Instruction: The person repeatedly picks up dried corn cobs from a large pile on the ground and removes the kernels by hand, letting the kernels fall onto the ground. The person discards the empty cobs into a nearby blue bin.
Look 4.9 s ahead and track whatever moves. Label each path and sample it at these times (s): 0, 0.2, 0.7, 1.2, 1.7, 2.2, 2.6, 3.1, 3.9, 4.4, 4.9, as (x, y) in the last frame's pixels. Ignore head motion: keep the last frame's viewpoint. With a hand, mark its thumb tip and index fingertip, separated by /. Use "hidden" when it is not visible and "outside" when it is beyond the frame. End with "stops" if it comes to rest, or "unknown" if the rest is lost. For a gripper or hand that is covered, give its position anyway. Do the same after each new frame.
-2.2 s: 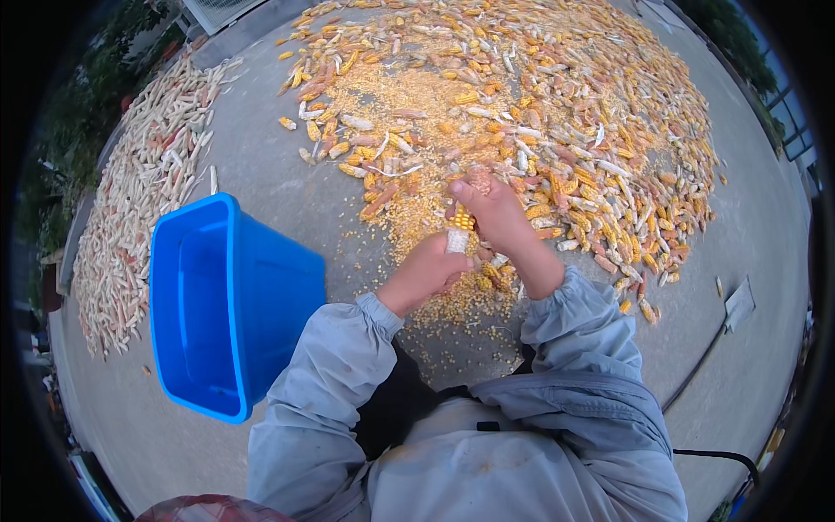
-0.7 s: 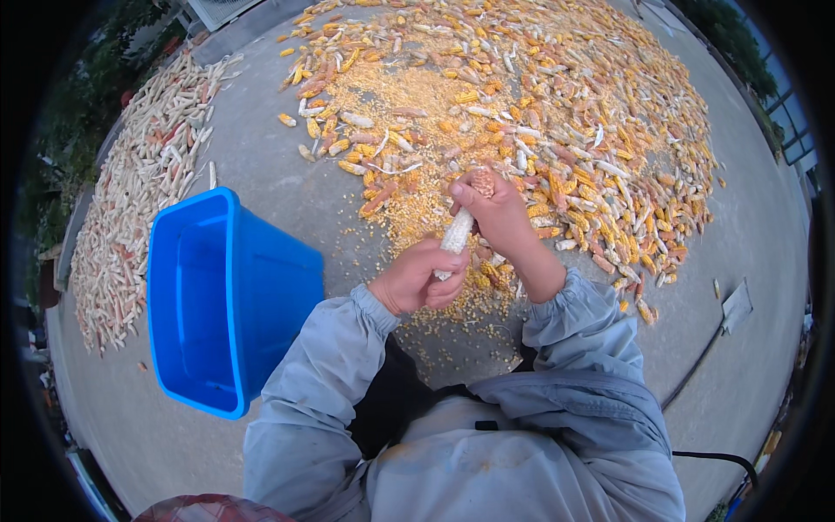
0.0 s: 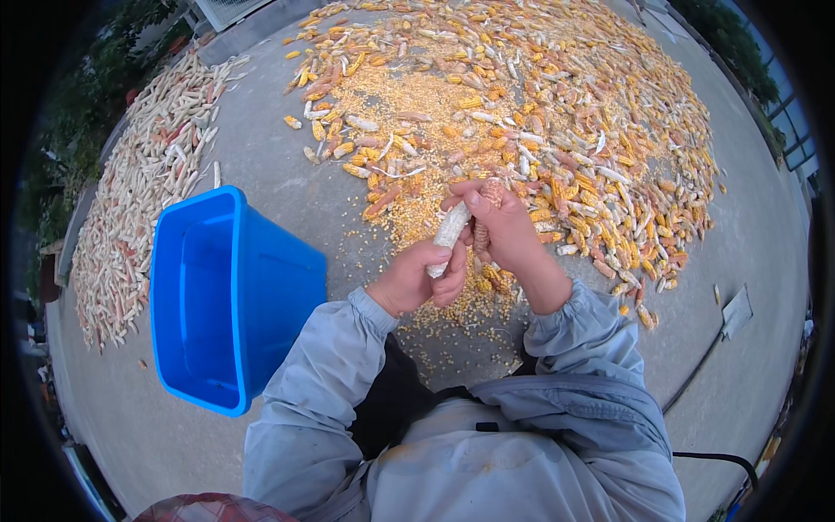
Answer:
reddish bare corn cob: (488, 209) (492, 213) (474, 213) (457, 222) (450, 230) (485, 208) (491, 223) (523, 222) (567, 246) (561, 247) (517, 218)
long white corn cob: (449, 235) (438, 233) (425, 207) (424, 207) (423, 209) (451, 212) (394, 199) hidden hidden hidden hidden
short white corn cob: hidden hidden hidden hidden hidden hidden hidden hidden hidden (450, 215) (480, 212)
left hand: (445, 243)/(454, 268) (425, 232)/(446, 261) (410, 207)/(441, 222) (413, 210)/(442, 222) (412, 214)/(442, 224) (434, 230)/(422, 201) (395, 223)/(383, 201) (284, 235)/(296, 215) (453, 216)/(456, 212) (448, 219)/(451, 213) (474, 207)/(486, 203)
right hand: (462, 203)/(455, 196) (468, 202)/(459, 193) (445, 230)/(449, 188) (434, 234)/(439, 201) (438, 242)/(437, 205) (463, 220)/(461, 191) (472, 232)/(468, 211) (502, 228)/(499, 208) (556, 250)/(554, 236) (547, 252)/(544, 239) (489, 232)/(495, 201)

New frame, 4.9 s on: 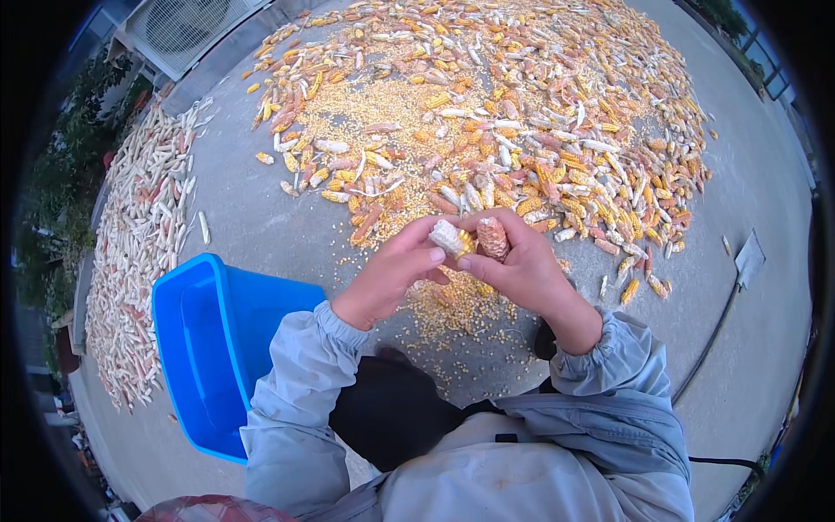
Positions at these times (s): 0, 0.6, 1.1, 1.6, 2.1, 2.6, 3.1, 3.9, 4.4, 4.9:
reddish bare corn cob: (492, 239) (438, 242) (421, 232) (425, 242) (423, 233) (425, 233) (419, 244) (424, 233) (419, 242) (427, 231)
short white corn cob: (450, 239) (408, 276) (401, 269) (401, 262) (412, 266) (409, 260) (399, 257) (407, 258) (401, 253) (411, 257)
left hand: (442, 237)/(458, 225) (402, 278)/(412, 264) (391, 268)/(398, 253) (383, 255)/(401, 247) (389, 256)/(408, 246) (385, 248)/(405, 248) (375, 248)/(402, 243) (378, 243)/(400, 227) (377, 240)/(400, 232) (386, 242)/(407, 263)
right hand: (463, 261)/(465, 224) (409, 262)/(415, 248) (399, 238)/(401, 238) (402, 243)/(401, 236) (399, 244)/(401, 237) (405, 238)/(403, 237) (398, 253)/(398, 240) (404, 240)/(403, 240) (395, 262)/(402, 238) (404, 249)/(415, 229)

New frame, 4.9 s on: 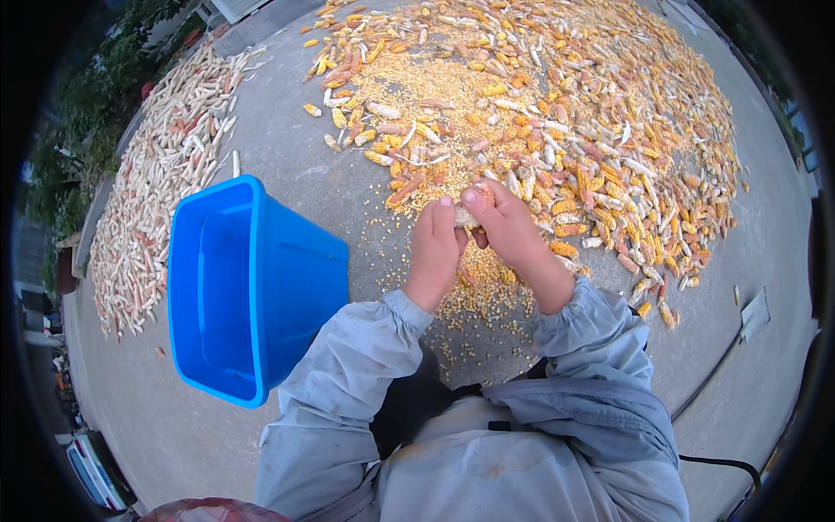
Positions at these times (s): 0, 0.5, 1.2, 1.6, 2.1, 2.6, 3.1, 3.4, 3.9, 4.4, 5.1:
reddish bare corn cob: (481, 196) (487, 193) (502, 201) (529, 196) (508, 247) (498, 239) (486, 229) (478, 222) (448, 226) (467, 220) (499, 211)
short white corn cob: (462, 217) (465, 219) (461, 210) (244, 209) hidden hidden hidden hidden hidden hidden hidden
tuft of corn silk and husk: hidden hidden hidden (455, 229) (455, 229) (456, 235) (477, 241) (462, 208) (398, 210) (385, 214) (321, 261)
small tapered yellow corn cob: hidden hidden hidden hidden (483, 218) (483, 218) (483, 218) (483, 218) (483, 218) (483, 218) (472, 186)
left hand: (441, 196)/(456, 221) (451, 207)/(472, 221) (462, 226)/(453, 197) (249, 232)/(267, 195) (284, 233)/(304, 205) (330, 216)/(347, 209) (348, 216)/(367, 213) (380, 215)/(388, 206) (395, 213)/(403, 211) (382, 213)/(396, 217) (289, 253)/(304, 226)
right hand: (458, 206)/(468, 193) (464, 195)/(471, 187) (473, 214)/(470, 192) (502, 187)/(496, 173) (483, 265)/(490, 255) (456, 258)/(455, 247) (477, 253)/(479, 245) (471, 211)/(463, 212) (437, 236)/(429, 229) (458, 236)/(455, 218) (477, 205)/(476, 191)

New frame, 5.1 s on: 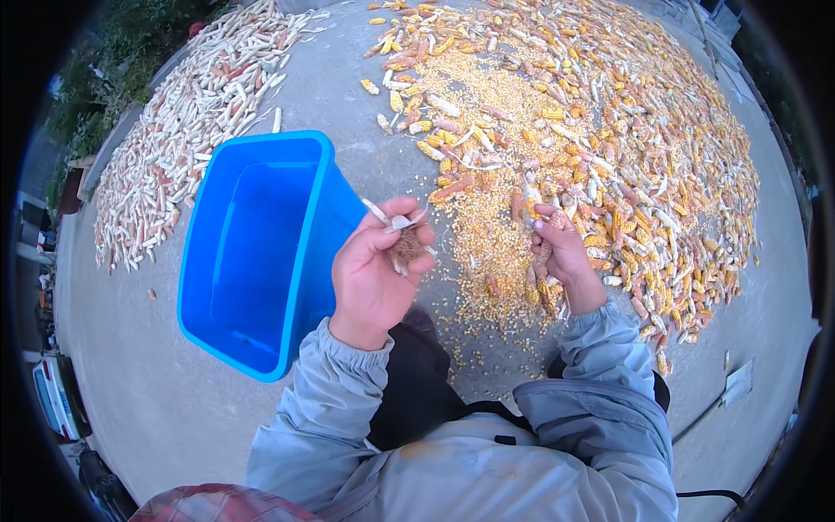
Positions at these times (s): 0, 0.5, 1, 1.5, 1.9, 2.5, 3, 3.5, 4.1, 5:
reddish bare corn cob: (555, 232) (618, 257) (594, 261) (592, 235) (604, 234) (596, 225) (589, 222) (577, 224) stops
small tapered yellow corn cob: (532, 202) (585, 204) (551, 240) (554, 221) (560, 226) (557, 226) (557, 222) (554, 223) (546, 215) (554, 214)
left hand: (374, 225)/(398, 201) (240, 264)/(218, 238) (555, 231)/(566, 219) (549, 211)/(558, 200) (554, 224)/(558, 219) (558, 247)/(555, 222) (552, 245)/(551, 202) (549, 245)/(548, 207) (552, 237)/(541, 209) (553, 237)/(544, 193)
right hand: (537, 222)/(536, 209) (603, 251)/(609, 238) (568, 270)/(573, 259) (568, 247)/(569, 215) (584, 236)/(585, 210) (578, 231)/(572, 202) (574, 231)/(565, 198) (565, 237)/(557, 204) (562, 228)/(557, 200) (562, 229)/(559, 199)

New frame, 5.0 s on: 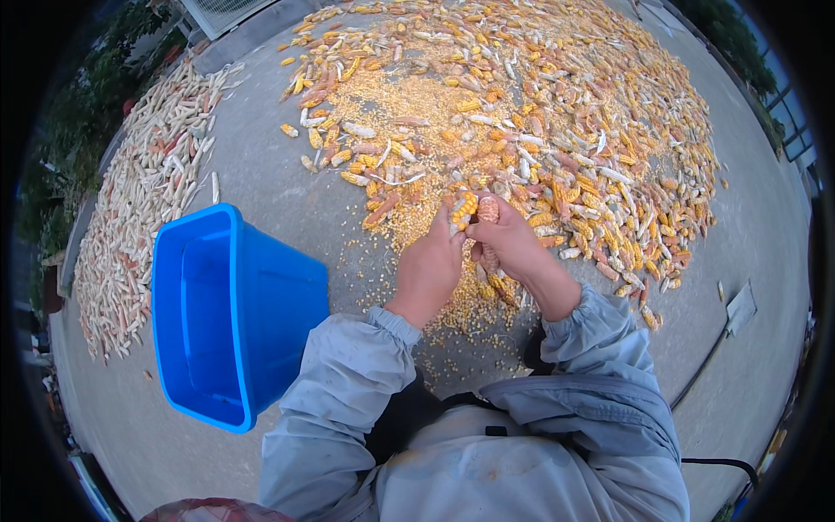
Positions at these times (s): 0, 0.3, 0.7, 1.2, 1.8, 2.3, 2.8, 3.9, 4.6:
left hand: (462, 239)/(441, 198) (461, 245)/(442, 201) (458, 235)/(455, 230) (452, 235)/(460, 246) (454, 234)/(465, 240) (463, 247)/(465, 254) (468, 251)/(461, 271) (464, 250)/(459, 263) (469, 252)/(462, 270)

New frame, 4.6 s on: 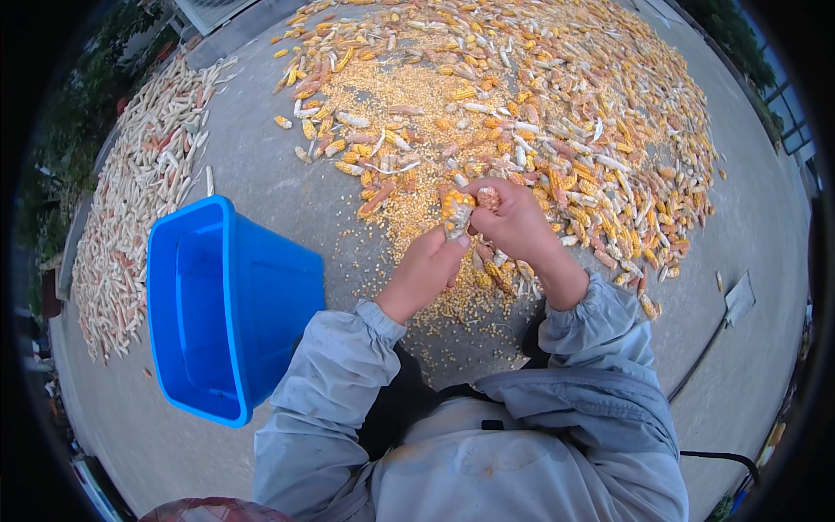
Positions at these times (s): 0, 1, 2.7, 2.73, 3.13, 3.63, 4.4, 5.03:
reddish bare corn cob: (488, 200) (494, 199) (470, 203) (470, 203) (474, 203) (464, 208) (498, 205) (489, 213)
small tapered yellow corn cob: (457, 214) (458, 221) (468, 245) (470, 247) (463, 243) (469, 254) (460, 223) (459, 221)
left hand: (464, 238)/(458, 257) (465, 248)/(448, 266) (477, 256)/(461, 268) (478, 260)/(461, 270) (471, 257)/(453, 264) (484, 264)/(467, 270) (466, 246)/(468, 268) (448, 244)/(438, 237)
right hand: (473, 213)/(460, 191) (478, 210)/(469, 203) (452, 217)/(454, 212) (451, 217)/(456, 212) (454, 218)/(455, 218) (441, 223)/(451, 213) (472, 224)/(457, 197) (466, 231)/(457, 204)

